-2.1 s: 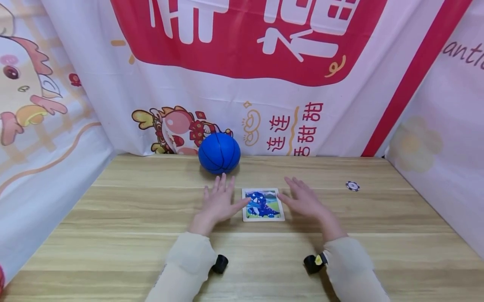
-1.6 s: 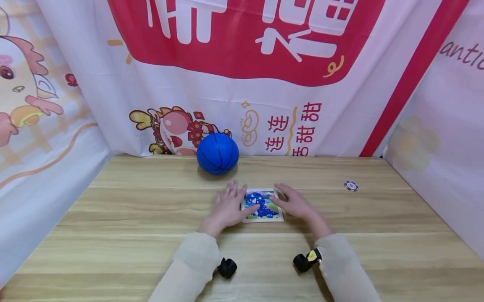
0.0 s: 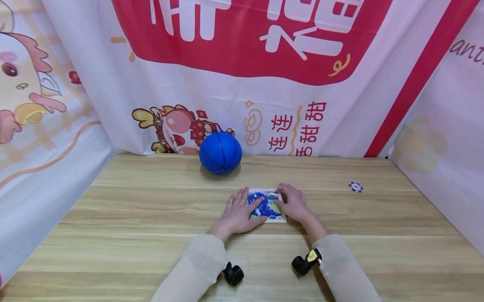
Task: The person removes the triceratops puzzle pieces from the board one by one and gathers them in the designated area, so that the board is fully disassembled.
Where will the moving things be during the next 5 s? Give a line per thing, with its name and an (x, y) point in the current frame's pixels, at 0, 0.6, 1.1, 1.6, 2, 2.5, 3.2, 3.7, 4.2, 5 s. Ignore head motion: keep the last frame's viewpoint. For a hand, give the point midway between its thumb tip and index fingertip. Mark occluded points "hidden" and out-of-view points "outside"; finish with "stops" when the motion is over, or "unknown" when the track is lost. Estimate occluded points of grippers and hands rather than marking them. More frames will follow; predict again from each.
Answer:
gray-green mountain corner puzzle piece: (272, 196) (273, 194) (274, 193) (274, 192) (286, 186) (313, 182) (337, 191) (333, 194) (333, 195) hidden
right hand: (271, 196) (271, 193) (271, 192) (274, 190) (284, 184) (312, 180) (335, 189) (333, 192) (332, 193) (314, 176)

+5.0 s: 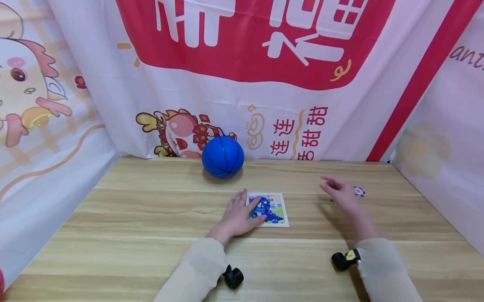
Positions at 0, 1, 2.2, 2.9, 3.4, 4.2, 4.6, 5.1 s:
blue and white edge puzzle piece: (265, 199) (265, 199) (264, 198) (264, 198) (265, 197) (293, 187) (319, 188) (320, 195)
right hand: (316, 179) (268, 199) (267, 198) (265, 192) (263, 197) (292, 187) (318, 188) (318, 195)

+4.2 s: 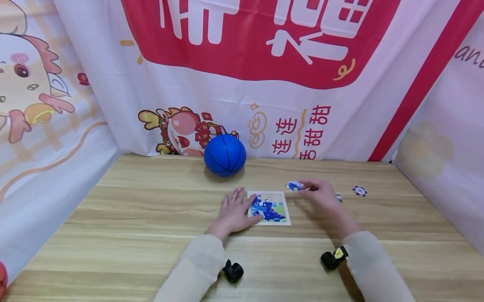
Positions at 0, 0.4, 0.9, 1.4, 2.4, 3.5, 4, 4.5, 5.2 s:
blue and white edge puzzle piece: (295, 186) (321, 187) (322, 194) (319, 196) stops
right hand: (294, 186) (320, 188) (321, 194) (319, 195) (313, 189) (258, 199) stops

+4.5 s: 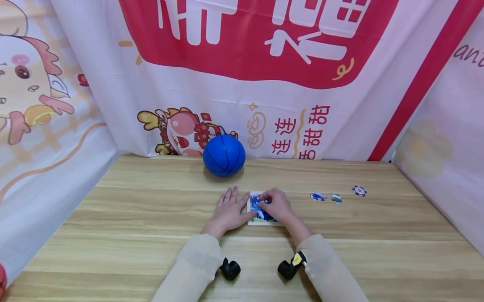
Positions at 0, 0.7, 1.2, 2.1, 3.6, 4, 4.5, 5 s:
blue and lilac corner puzzle piece: (255, 199) (255, 198) (255, 197) (254, 196) (305, 185) (304, 192) (301, 195) (300, 196)
right hand: (256, 201) (255, 199) (255, 199) (253, 194) (304, 186) (303, 191) (300, 193) (299, 193)

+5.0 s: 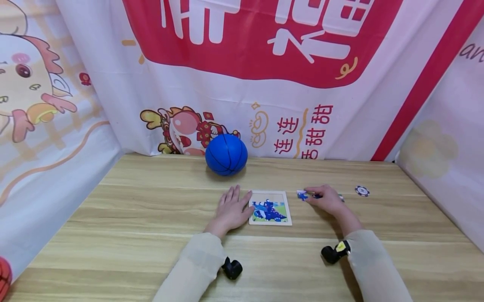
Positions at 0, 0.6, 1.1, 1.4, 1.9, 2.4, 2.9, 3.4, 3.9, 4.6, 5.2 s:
light green and blue edge puzzle piece: (280, 208) (280, 208) (280, 208) (280, 208) (280, 208) (280, 208) (280, 207) (280, 206) (280, 205) (280, 206) (313, 199)
right hand: (302, 193) (301, 189) (286, 199) (280, 205) (278, 207) (277, 208) (277, 206) (278, 205) (278, 204) (278, 204) (312, 199)

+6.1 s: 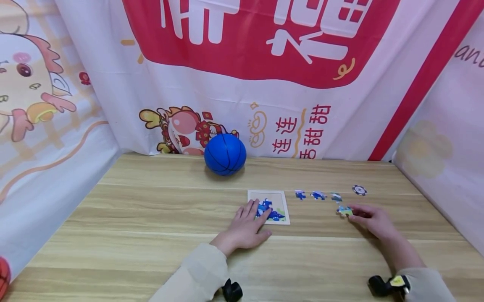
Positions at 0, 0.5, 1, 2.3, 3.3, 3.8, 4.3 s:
right hand: (344, 209) (342, 210) (341, 210) (278, 194) (265, 206) stops

